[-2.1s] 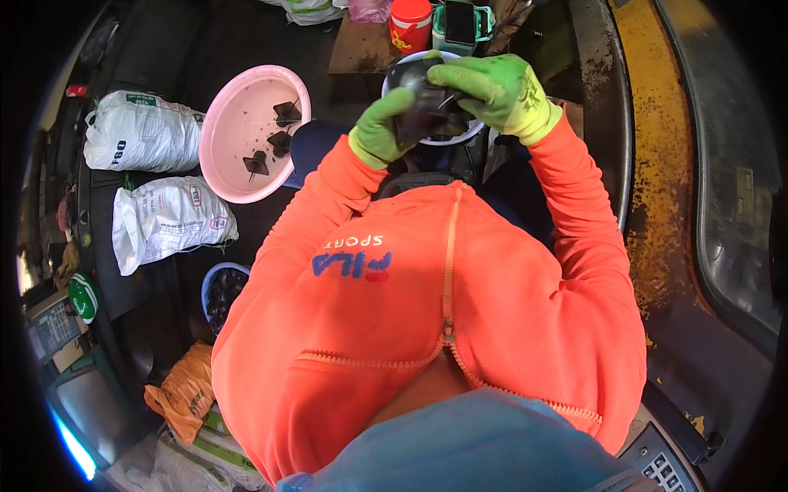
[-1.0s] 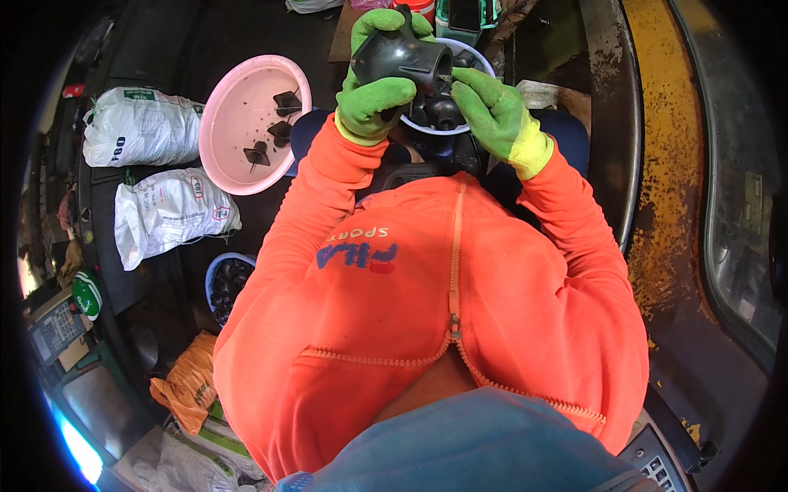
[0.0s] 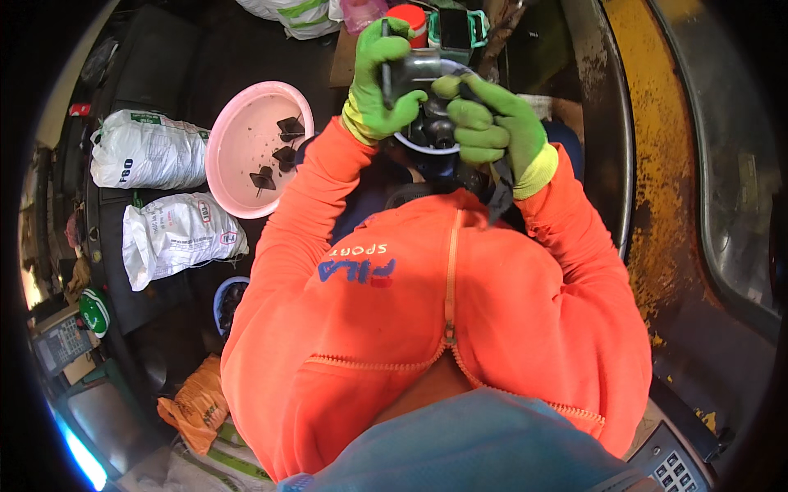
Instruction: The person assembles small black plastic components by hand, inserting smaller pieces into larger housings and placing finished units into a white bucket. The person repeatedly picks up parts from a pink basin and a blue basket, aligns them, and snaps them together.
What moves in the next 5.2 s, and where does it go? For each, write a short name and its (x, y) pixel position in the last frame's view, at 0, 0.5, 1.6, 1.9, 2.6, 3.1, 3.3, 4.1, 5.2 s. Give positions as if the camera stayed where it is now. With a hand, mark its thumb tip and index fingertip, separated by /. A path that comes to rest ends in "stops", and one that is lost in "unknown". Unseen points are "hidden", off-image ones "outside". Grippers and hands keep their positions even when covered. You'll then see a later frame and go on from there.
black plastic horn housing: (412, 69) (382, 58) (373, 94) (351, 104) (385, 98) (396, 84) (403, 88) (416, 103) (428, 142)
dark-handled trimming knife: (492, 166) (447, 86) (466, 103) (475, 77) (432, 128) (444, 111) hidden hidden hidden
left hand: (429, 91)/(407, 41) (340, 54)/(358, 31) (349, 94)/(370, 74) (385, 99)/(367, 76) (362, 108)/(368, 82) (403, 101)/(367, 60) (414, 107)/(387, 65) (416, 116)/(402, 71) (441, 156)/(448, 123)
right hand: (476, 78)/(444, 90) (450, 96)/(451, 81) (457, 101)/(444, 76) (492, 47)/(460, 51) (415, 88)/(402, 88) (452, 75)/(425, 72) (429, 91)/(412, 82) (417, 118)/(412, 79) (426, 174)/(404, 128)

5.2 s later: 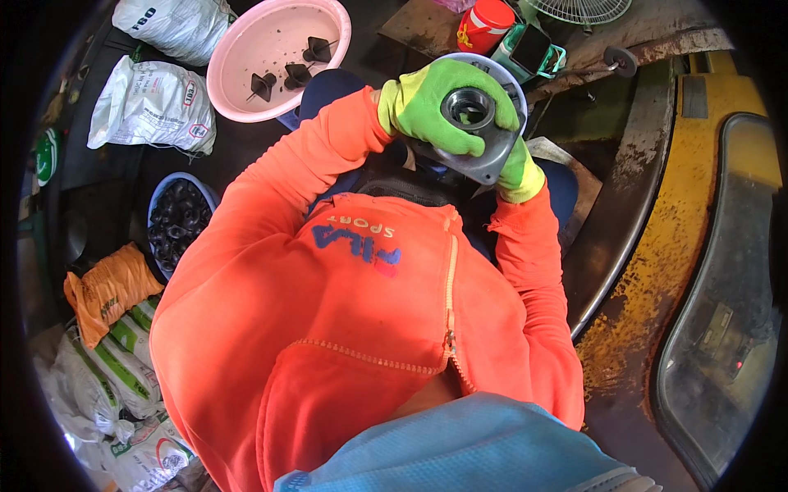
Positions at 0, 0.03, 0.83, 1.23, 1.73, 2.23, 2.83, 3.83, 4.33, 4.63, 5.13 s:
black plastic horn housing: (473, 125) (473, 127) (474, 121) (470, 116) (329, 25) (250, 214) hidden hidden hidden hidden hidden
black plastic horn housing: hidden hidden hidden hidden hidden hidden hidden (481, 82) (530, 80) (537, 104) (551, 99)
dark-handled trimming knife: hidden hidden hidden (464, 199) (505, 113) (502, 126) (522, 110) (543, 89) hidden hidden hidden
left hand: (477, 147)/(504, 120) (473, 150)/(503, 125) (475, 145)/(506, 115) (477, 127)/(503, 106) (322, 25)/(329, 2) (248, 209)/(248, 210) (203, 167)/(195, 163) (489, 88)/(477, 58) (545, 95)/(539, 51) (526, 128)/(547, 72) (554, 124)/(567, 79)
right hand: (445, 156)/(449, 99) (450, 155)/(450, 98) (446, 142)/(453, 97) (478, 112)/(454, 118) (519, 81)/(496, 87) (510, 77)/(495, 86) (530, 75)/(512, 70) (547, 104)/(549, 97) (517, 95)/(537, 65) (498, 109)/(529, 67) (544, 101)/(544, 75)

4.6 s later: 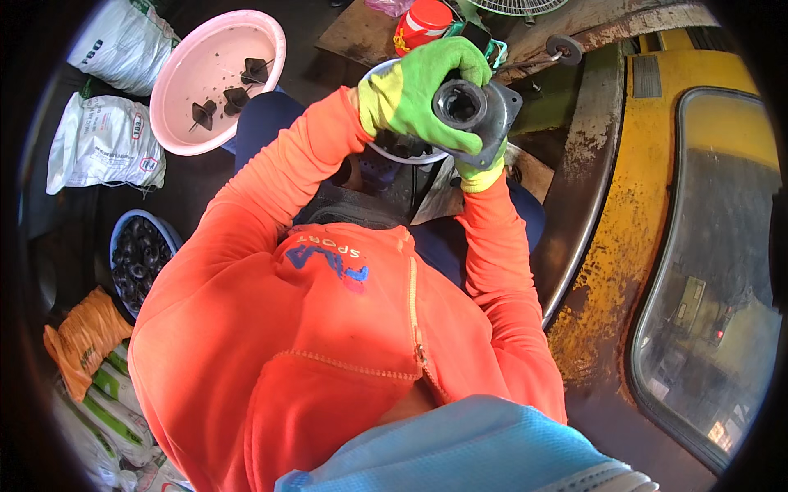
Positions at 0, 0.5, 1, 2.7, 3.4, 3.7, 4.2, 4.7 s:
black plastic horn housing: (473, 114) (488, 108) (473, 126) (451, 149) (468, 124) (446, 145) (468, 106) (466, 122)
left hand: (463, 141)/(482, 78) (493, 133)/(504, 83) (477, 151)/(499, 120) (437, 177)/(473, 160) (470, 150)/(492, 115) (427, 176)/(472, 162) (480, 124)/(481, 85) (476, 149)/(491, 111)
right hand: (433, 123)/(463, 74) (481, 109)/(480, 80) (435, 142)/(454, 94) (419, 171)/(423, 118) (427, 141)/(444, 97) (421, 155)/(425, 114) (436, 106)/(457, 81) (429, 141)/(442, 96)

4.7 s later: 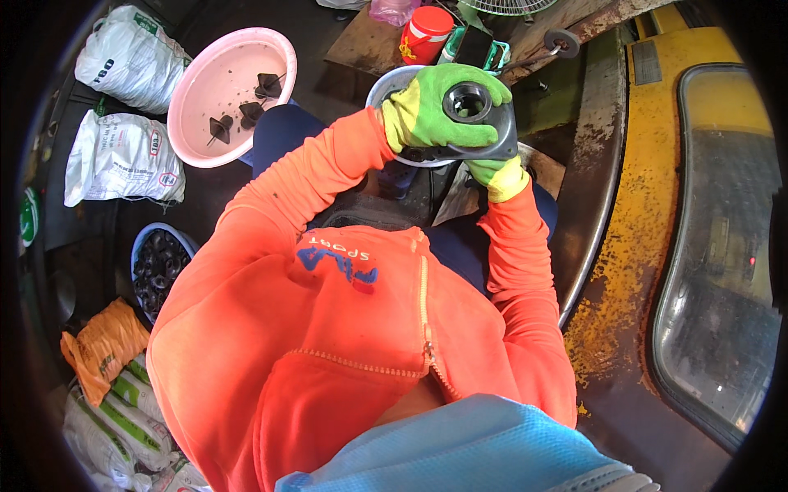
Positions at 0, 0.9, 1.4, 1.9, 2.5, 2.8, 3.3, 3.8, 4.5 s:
black plastic horn housing: (474, 114) (480, 107) (461, 145) (398, 43) (462, 92) (424, 95) (456, 116) (421, 110) (432, 117)
dark-handled trimming knife: hidden hidden hidden (486, 160) outside outside (677, 408) hidden hidden
yellow sliding machine door with window: (694, 261) (694, 261) (694, 261) (694, 261) (700, 314) (708, 324) (718, 249) (748, 177) (748, 177)
left hand: (486, 138)/(496, 102) (491, 132)/(492, 90) (456, 178)/(485, 149) (436, 77)/(437, 55) (444, 93)/(471, 90) (436, 128)/(456, 98) (456, 92)/(473, 94) (427, 72)/(439, 85) (440, 92)/(447, 100)
right hand: (442, 136)/(450, 93) (451, 107)/(466, 84) (429, 181)/(433, 122) (509, 118)/(492, 107) outside outside (709, 444)/(708, 436) (731, 346)/(724, 354) (731, 361)/(727, 365)

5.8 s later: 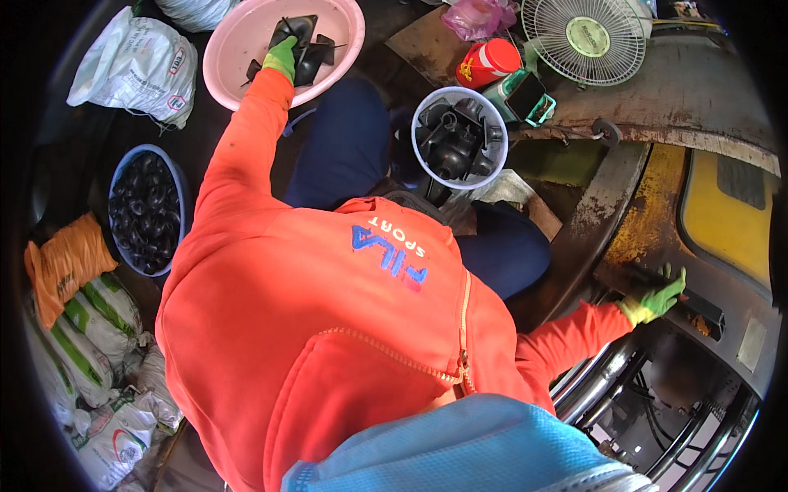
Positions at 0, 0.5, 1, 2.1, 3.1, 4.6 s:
black plastic horn housing: (293, 34) (333, 32) (426, 118) (401, 137) (400, 142) (402, 146)
dark-handled trimming knife: (653, 280) (636, 314) (628, 339) (576, 417) stops
yellow sliding machine door with window: (714, 240) (710, 267) (696, 328) (688, 402) (614, 384) (614, 384)
left hand: (293, 32)/(297, 36) (312, 17)/(324, 17) (436, 138)/(447, 119) (404, 150)/(418, 146) (405, 153)/(417, 152) (409, 155)/(420, 154)
right hand: (682, 284)/(682, 271) (662, 322)/(658, 308) (654, 352)/(660, 334) (589, 448)/(599, 436) (583, 451)/(593, 441) (580, 459)/(594, 446)

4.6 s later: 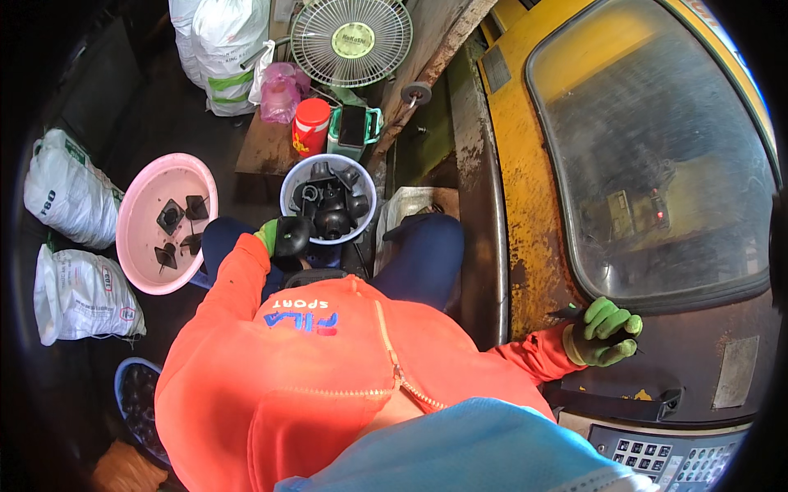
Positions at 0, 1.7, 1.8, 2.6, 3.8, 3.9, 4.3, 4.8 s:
black plastic horn housing: (292, 236) (304, 237) (304, 237) (306, 233) (303, 234) (303, 233) (299, 217) (263, 167)
left hand: (301, 239)/(309, 232) (311, 226)/(318, 224) (311, 227)/(318, 225) (315, 232)/(315, 224) (310, 223)/(316, 226) (312, 224)/(316, 224) (307, 220)/(312, 208) (275, 181)/(269, 150)
right hand: (630, 346)/(630, 324) (341, 330)/(329, 307) (341, 330)/(330, 307) (334, 326)/(324, 305) (329, 327)/(317, 307) (329, 327)/(315, 307) (333, 342)/(314, 317) (417, 118)/(414, 101)

